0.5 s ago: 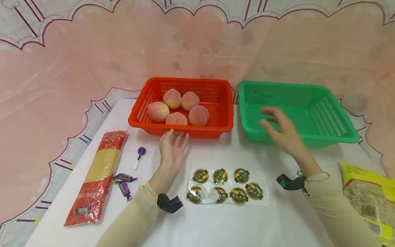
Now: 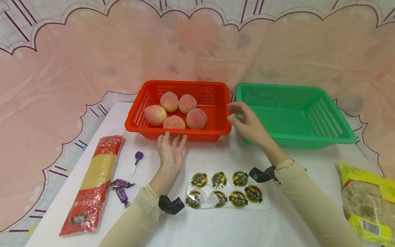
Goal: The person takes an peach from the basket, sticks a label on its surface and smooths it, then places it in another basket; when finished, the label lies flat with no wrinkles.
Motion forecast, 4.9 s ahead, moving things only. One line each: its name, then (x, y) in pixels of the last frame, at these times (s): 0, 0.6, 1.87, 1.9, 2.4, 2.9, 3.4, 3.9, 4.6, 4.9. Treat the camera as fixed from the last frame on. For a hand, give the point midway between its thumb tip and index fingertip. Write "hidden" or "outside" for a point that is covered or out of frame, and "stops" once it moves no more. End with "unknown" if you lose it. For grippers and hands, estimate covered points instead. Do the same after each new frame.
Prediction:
pink-yellow peach: (196, 119) (195, 119) (201, 112) (201, 113) (220, 125) (226, 151) (228, 152) stops
round black-and-gold label: (199, 180) (199, 180) (199, 180) (199, 180) (199, 180) (199, 180) (199, 180) (199, 176) (198, 174) (213, 159)
left hand: (164, 131) (164, 132) (165, 131) (165, 131) (166, 131) (166, 131) (193, 151) (198, 175) (198, 167) (208, 154)
right hand: (223, 112) (197, 109) (199, 107) (200, 107) (220, 121) (226, 147) (228, 148) (229, 146) (239, 149) (234, 154)

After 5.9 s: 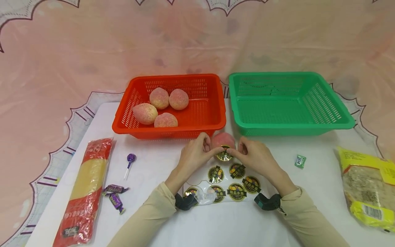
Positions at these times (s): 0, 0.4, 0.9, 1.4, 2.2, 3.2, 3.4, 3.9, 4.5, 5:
pink-yellow peach: (223, 145) (223, 147) (221, 148) (222, 148) (221, 148) (234, 132) (239, 111) (252, 87) (250, 95) (247, 98)
round black-and-gold label: (224, 154) (224, 157) (222, 156) (223, 157) (222, 157) (238, 140) (243, 117) (259, 90) (257, 96) (253, 99)
left hand: (212, 148) (218, 143) (217, 147) (218, 149) (214, 147) (230, 127) (235, 105) (248, 80) (247, 90) (242, 93)
right hand: (229, 152) (222, 143) (221, 146) (220, 147) (220, 148) (312, 124) (311, 125) (305, 127) stops

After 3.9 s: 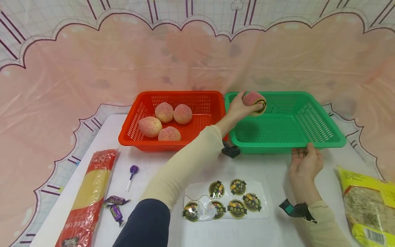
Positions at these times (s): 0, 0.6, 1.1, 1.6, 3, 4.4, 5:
pink-yellow peach: (254, 104) (251, 111) (249, 114) stops
round black-and-gold label: (260, 106) (258, 112) (254, 114) (257, 114) stops
left hand: (249, 97) (248, 106) (244, 109) (243, 105) (186, 149) (163, 142) (165, 143)
right hand: (305, 142) (304, 141) (305, 140) (304, 139) (288, 156) (208, 103) (192, 98)

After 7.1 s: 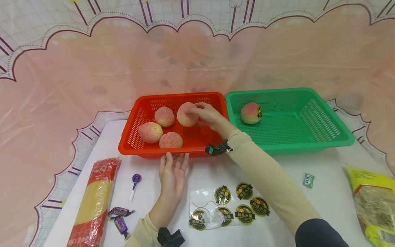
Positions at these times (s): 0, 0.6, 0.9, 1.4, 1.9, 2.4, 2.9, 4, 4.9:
pink-yellow peach: (188, 115) (208, 128) (223, 139) (227, 164) (230, 165) stops
round black-and-gold label: (222, 195) (222, 195) (222, 195) (222, 195) (222, 195) (220, 195) (219, 193) (233, 175) (232, 175)
left hand: (166, 149) (166, 149) (166, 149) (166, 149) (183, 154) (219, 190) (219, 192) (223, 169) (224, 163)
right hand: (186, 108) (207, 121) (223, 132) (228, 158) (229, 159) (230, 162) (235, 167) (234, 175) (231, 164)

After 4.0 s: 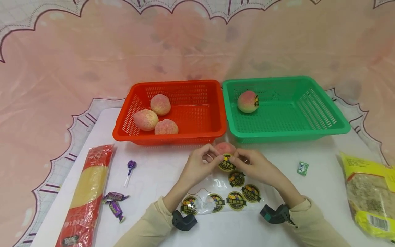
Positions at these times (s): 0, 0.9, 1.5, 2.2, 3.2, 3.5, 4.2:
pink-yellow peach: (225, 152) (226, 154) (224, 155) (220, 159) stops
right hand: (228, 163) (226, 152) (222, 153) (220, 155) (219, 158) (220, 158) (265, 143)

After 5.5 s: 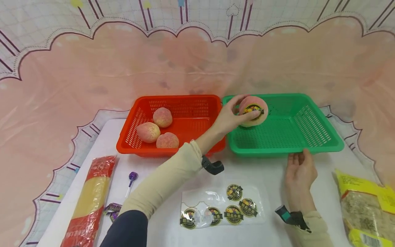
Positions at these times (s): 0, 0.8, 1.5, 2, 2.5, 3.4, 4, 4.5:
pink-yellow peach: (253, 111) (275, 102) (274, 114) (272, 118) stops
round black-and-gold label: (254, 112) (280, 104) (279, 115) (276, 119) (274, 121) stops
left hand: (250, 104) (275, 99) (273, 108) (271, 112) (279, 104) (231, 148) (182, 156) (167, 152)
right hand: (301, 146) (300, 148) (299, 148) (299, 148) (299, 148) (298, 148) (285, 157) (240, 132)

